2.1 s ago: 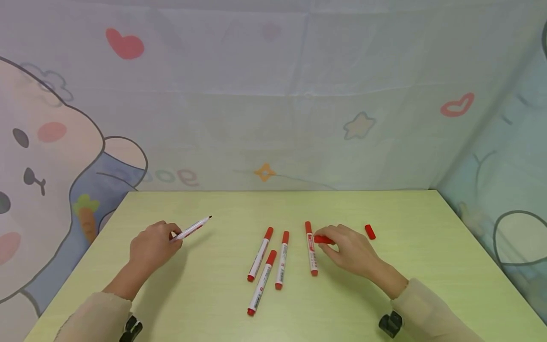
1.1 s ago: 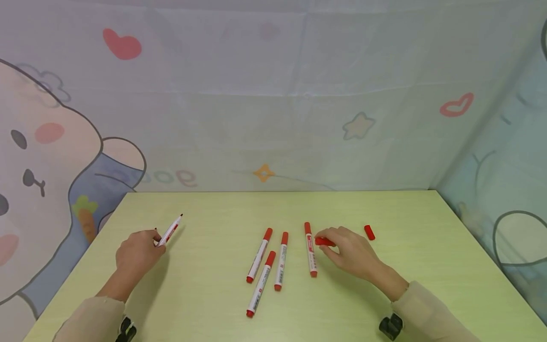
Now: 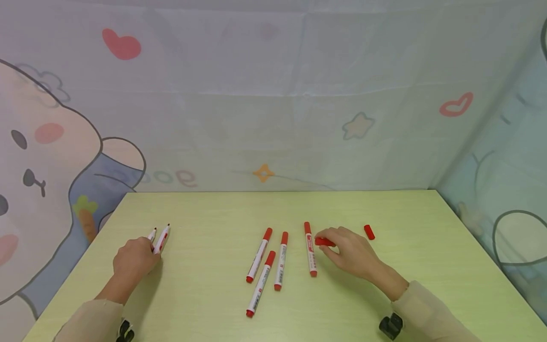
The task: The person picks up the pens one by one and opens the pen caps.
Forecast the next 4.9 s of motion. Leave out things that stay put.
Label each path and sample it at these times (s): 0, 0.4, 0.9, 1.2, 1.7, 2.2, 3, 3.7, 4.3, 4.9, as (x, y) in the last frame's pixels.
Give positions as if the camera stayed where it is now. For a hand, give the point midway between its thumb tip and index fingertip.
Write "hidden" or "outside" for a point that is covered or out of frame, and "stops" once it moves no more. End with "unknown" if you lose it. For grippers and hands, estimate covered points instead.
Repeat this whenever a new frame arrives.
white marker with red end: (160, 244) (160, 245) (159, 247) (158, 248) (159, 248) (159, 248) (153, 256) stops
red marker cap: (325, 241) (325, 241) (325, 242) (325, 243) (325, 243) (326, 243) (331, 238) (347, 227) (369, 217) (381, 219)
left hand: (160, 253) (158, 254) (157, 255) (157, 255) (158, 255) (159, 254) (161, 249) (170, 242) (185, 239) (204, 239)
right hand: (314, 240) (315, 240) (315, 241) (315, 241) (315, 241) (315, 242) (320, 237) (336, 226) (358, 215) (372, 218)

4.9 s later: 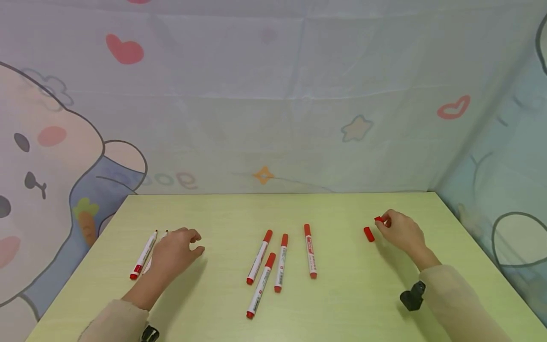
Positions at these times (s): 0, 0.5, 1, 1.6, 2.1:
left hand: (204, 241) (217, 243) (229, 244) (236, 246) (238, 246)

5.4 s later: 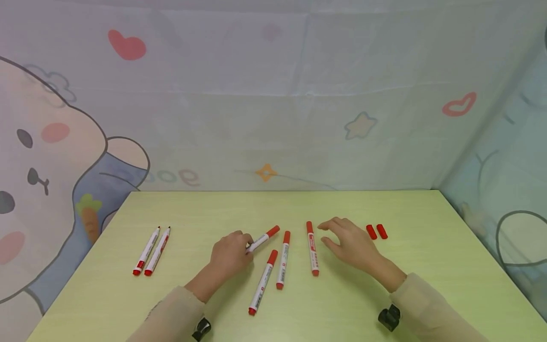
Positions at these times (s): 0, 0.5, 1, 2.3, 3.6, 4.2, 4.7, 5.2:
white marker with red end: (256, 244) (260, 242) (267, 246) (280, 251) (280, 249) (271, 247) (264, 243) (253, 240)
red marker cap: (273, 231) (279, 234) (289, 240) (305, 249) (308, 246) (319, 243) (320, 241) (324, 238)
left hand: (251, 245) (251, 242) (257, 245) (272, 249) (269, 248) (260, 246) (255, 243) (245, 241)
right hand: (316, 231) (311, 233) (302, 235) (296, 248) (297, 245) (308, 241) (310, 239) (312, 237)

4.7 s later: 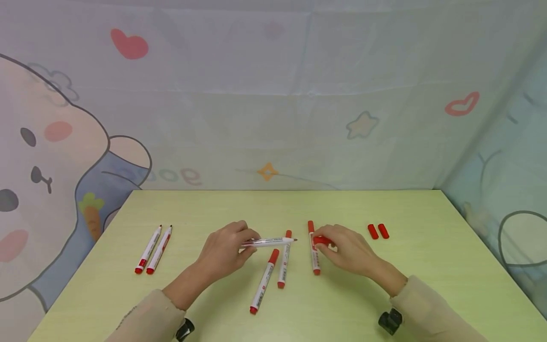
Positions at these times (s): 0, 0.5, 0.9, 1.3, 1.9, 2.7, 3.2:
white marker with red end: (266, 242) (254, 240) (242, 238) (228, 236) (209, 232) (187, 233) (179, 235)
red marker cap: (321, 240) (325, 238) (326, 237) (328, 237) (334, 237) (339, 235) (339, 236)
left hand: (256, 242) (247, 240) (235, 238) (223, 236) (205, 233) (185, 236) (180, 240)
right hand: (311, 239) (313, 236) (315, 236) (317, 236) (321, 235) (327, 234) (327, 235)

